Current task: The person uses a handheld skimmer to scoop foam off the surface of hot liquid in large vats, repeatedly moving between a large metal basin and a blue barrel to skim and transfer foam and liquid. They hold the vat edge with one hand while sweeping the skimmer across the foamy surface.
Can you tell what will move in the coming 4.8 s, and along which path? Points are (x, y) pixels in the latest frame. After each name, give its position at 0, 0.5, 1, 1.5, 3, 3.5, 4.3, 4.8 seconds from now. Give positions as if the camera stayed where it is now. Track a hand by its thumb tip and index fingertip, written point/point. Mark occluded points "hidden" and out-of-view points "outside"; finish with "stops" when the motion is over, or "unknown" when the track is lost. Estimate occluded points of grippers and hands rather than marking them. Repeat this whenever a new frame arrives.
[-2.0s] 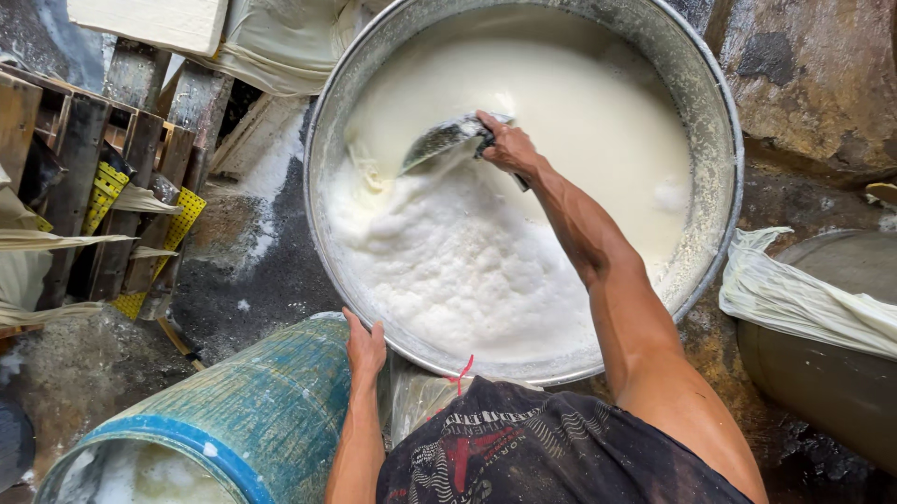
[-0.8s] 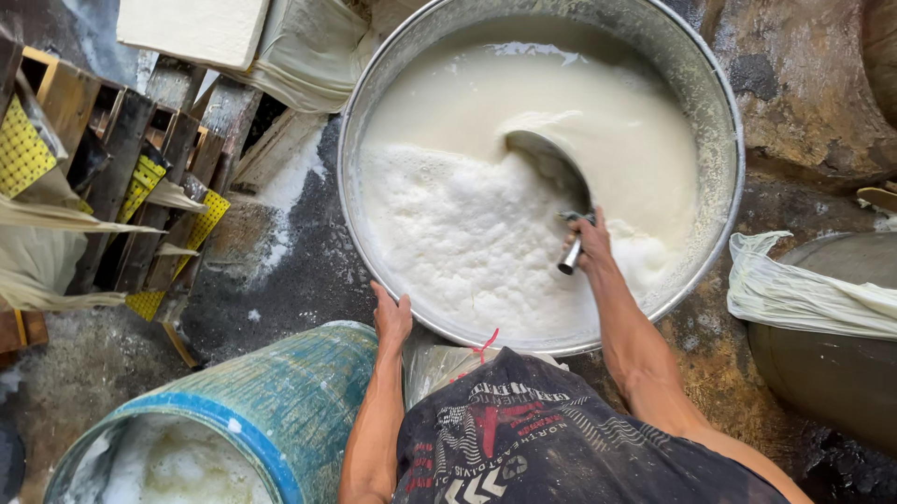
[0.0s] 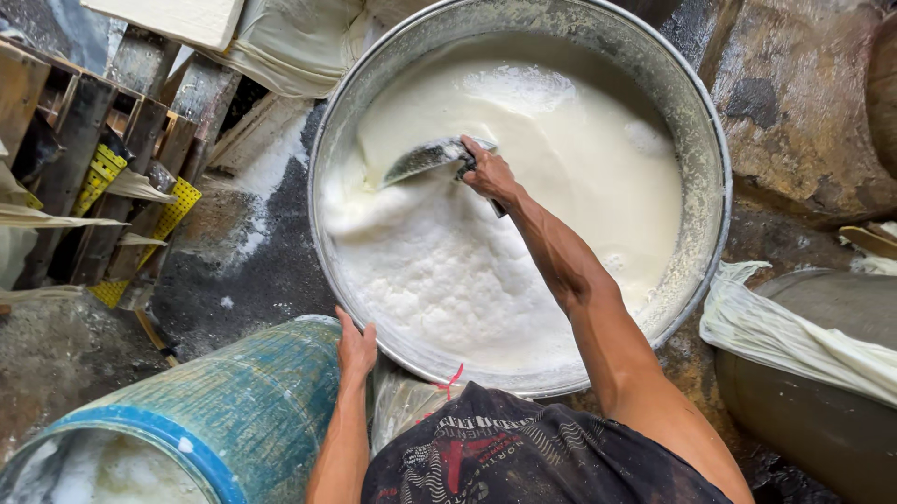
round metal skimmer with short handle: (439, 161) (526, 193) (545, 265) (384, 218) (181, 496) (183, 427) (474, 226) (536, 170)
left hand: (373, 325)/(335, 306) (378, 313)/(340, 294) (371, 307)/(337, 287) (198, 485)/(164, 488) outside outside (343, 366)/(336, 345) (383, 315)/(372, 296)
right hand: (465, 172)/(460, 124) (540, 203)/(548, 165) (568, 281)/(573, 243) (438, 285)/(437, 270) (237, 469)/(242, 467) (267, 408)/(276, 409) (502, 285)/(501, 289) (538, 234)/(538, 240)

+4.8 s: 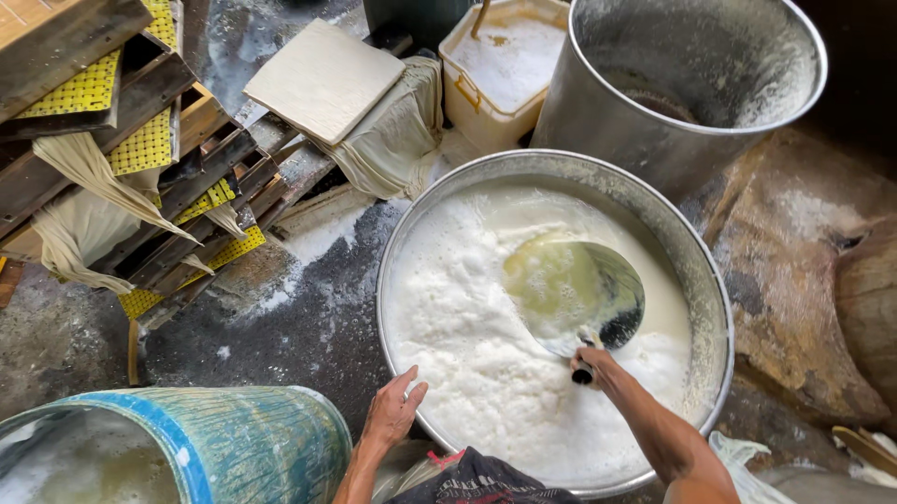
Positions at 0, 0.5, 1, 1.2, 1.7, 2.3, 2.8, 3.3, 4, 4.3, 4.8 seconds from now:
round metal skimmer with short handle: (575, 297) (609, 242) (131, 416) (72, 483) (148, 479) outside (277, 402) (481, 306) (581, 320) (667, 358) (605, 296)
left hand: (423, 384)/(413, 366) (235, 455)/(211, 441) outside outside outside outside outside (264, 478)/(253, 464) (398, 382)/(371, 355) (404, 387)/(371, 353) (398, 389)/(364, 358)
right hand: (567, 354)/(567, 358) (596, 322)/(598, 322) (240, 456)/(253, 464) (178, 465)/(193, 457) (210, 480)/(219, 470) (197, 500)/(201, 500) (371, 445)/(372, 446) (495, 364)/(494, 365) (559, 371)/(557, 372) (650, 425)/(673, 422) (602, 340)/(623, 331)

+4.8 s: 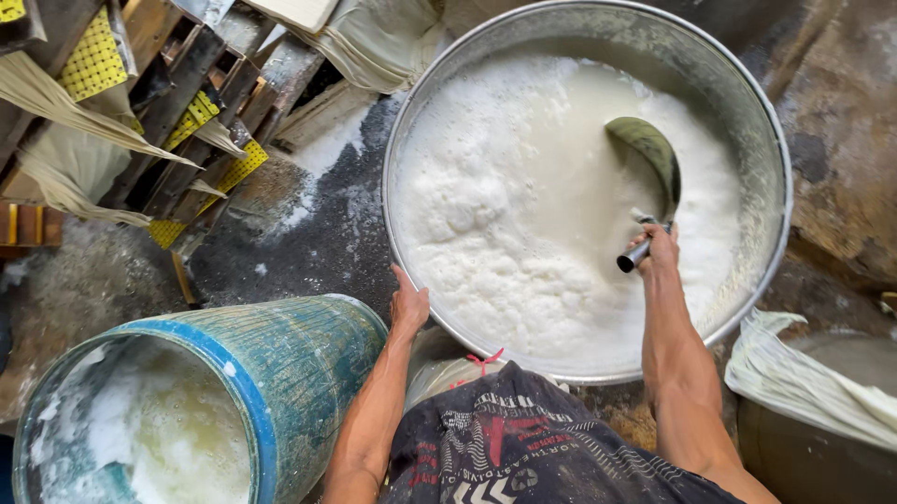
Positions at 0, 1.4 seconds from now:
round metal skimmer with short handle: (649, 169) (632, 211)
right hand: (644, 220)/(669, 207) (656, 241)/(685, 200)

